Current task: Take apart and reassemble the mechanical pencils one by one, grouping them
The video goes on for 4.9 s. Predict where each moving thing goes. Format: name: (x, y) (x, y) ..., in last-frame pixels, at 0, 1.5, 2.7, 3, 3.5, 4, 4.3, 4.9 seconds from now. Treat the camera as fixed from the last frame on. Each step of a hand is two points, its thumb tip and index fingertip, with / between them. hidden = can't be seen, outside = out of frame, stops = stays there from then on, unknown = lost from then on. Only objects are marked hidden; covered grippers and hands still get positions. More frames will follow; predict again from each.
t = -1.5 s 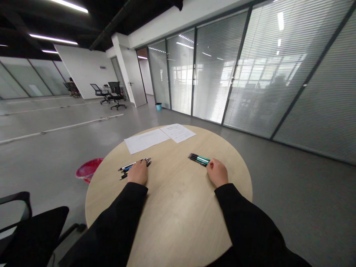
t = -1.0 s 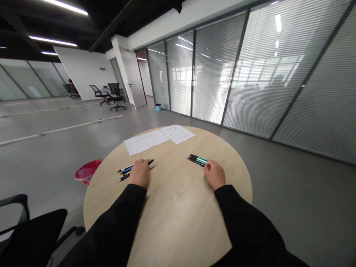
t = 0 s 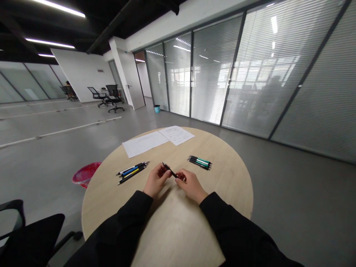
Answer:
black mechanical pencil (barrel): (171, 172) (177, 168) stops
right hand: (176, 180)/(175, 177) (190, 167)/(190, 166) stops

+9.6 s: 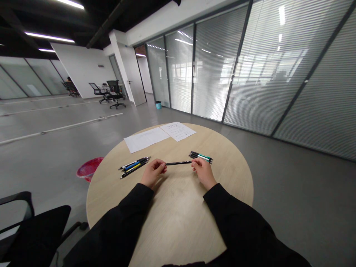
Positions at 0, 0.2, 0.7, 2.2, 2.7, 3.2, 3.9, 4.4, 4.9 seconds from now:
black mechanical pencil (barrel): (179, 163) (178, 163) (178, 164) (178, 166) (177, 167) (177, 167) (177, 168) (176, 169) (175, 170)
right hand: (192, 162)/(191, 163) (192, 162)/(191, 163) (192, 162)/(191, 164) (187, 167)/(185, 167) (186, 169)/(184, 171) (186, 169)/(185, 171) (186, 169)/(184, 170) (185, 172)/(182, 172) (183, 175)/(181, 175)

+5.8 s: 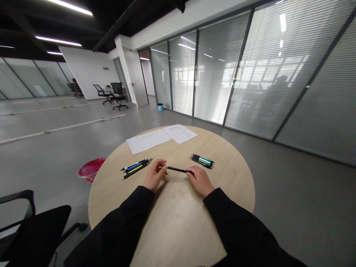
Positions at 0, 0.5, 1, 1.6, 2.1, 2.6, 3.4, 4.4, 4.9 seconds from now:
left hand: (168, 166)/(166, 164) (169, 166)/(167, 169) (167, 165)/(166, 171) (169, 167)/(167, 170) (168, 165)/(165, 174) (169, 168)/(168, 170) (168, 166)/(165, 173) (168, 166)/(166, 172) (169, 168)/(168, 166)

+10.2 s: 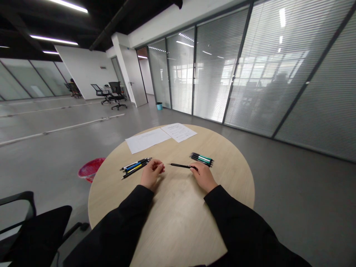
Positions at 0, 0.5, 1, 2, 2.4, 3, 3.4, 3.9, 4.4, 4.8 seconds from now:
black mechanical pencil (barrel): (182, 166) (183, 166) (182, 167) (186, 164) (191, 159) (180, 167) stops
thin inner lead tube: hidden hidden hidden (169, 163) (165, 157) (170, 160) (172, 162) (178, 168) (177, 168) hidden
left hand: (165, 164)/(162, 165) (168, 172)/(168, 172) (167, 172)/(167, 168) (163, 164)/(163, 166) (158, 160)/(157, 162) (164, 163)/(163, 165) (165, 164)/(164, 167) (168, 167)/(167, 171) (167, 167)/(167, 171) (165, 169)/(165, 172)
right hand: (191, 168)/(188, 168) (191, 168)/(188, 168) (191, 169)/(188, 169) (195, 166)/(191, 165) (199, 162)/(196, 161) (189, 169)/(185, 168) (190, 172)/(185, 170) (189, 168)/(187, 163) (187, 170)/(186, 173) (190, 171)/(190, 174)

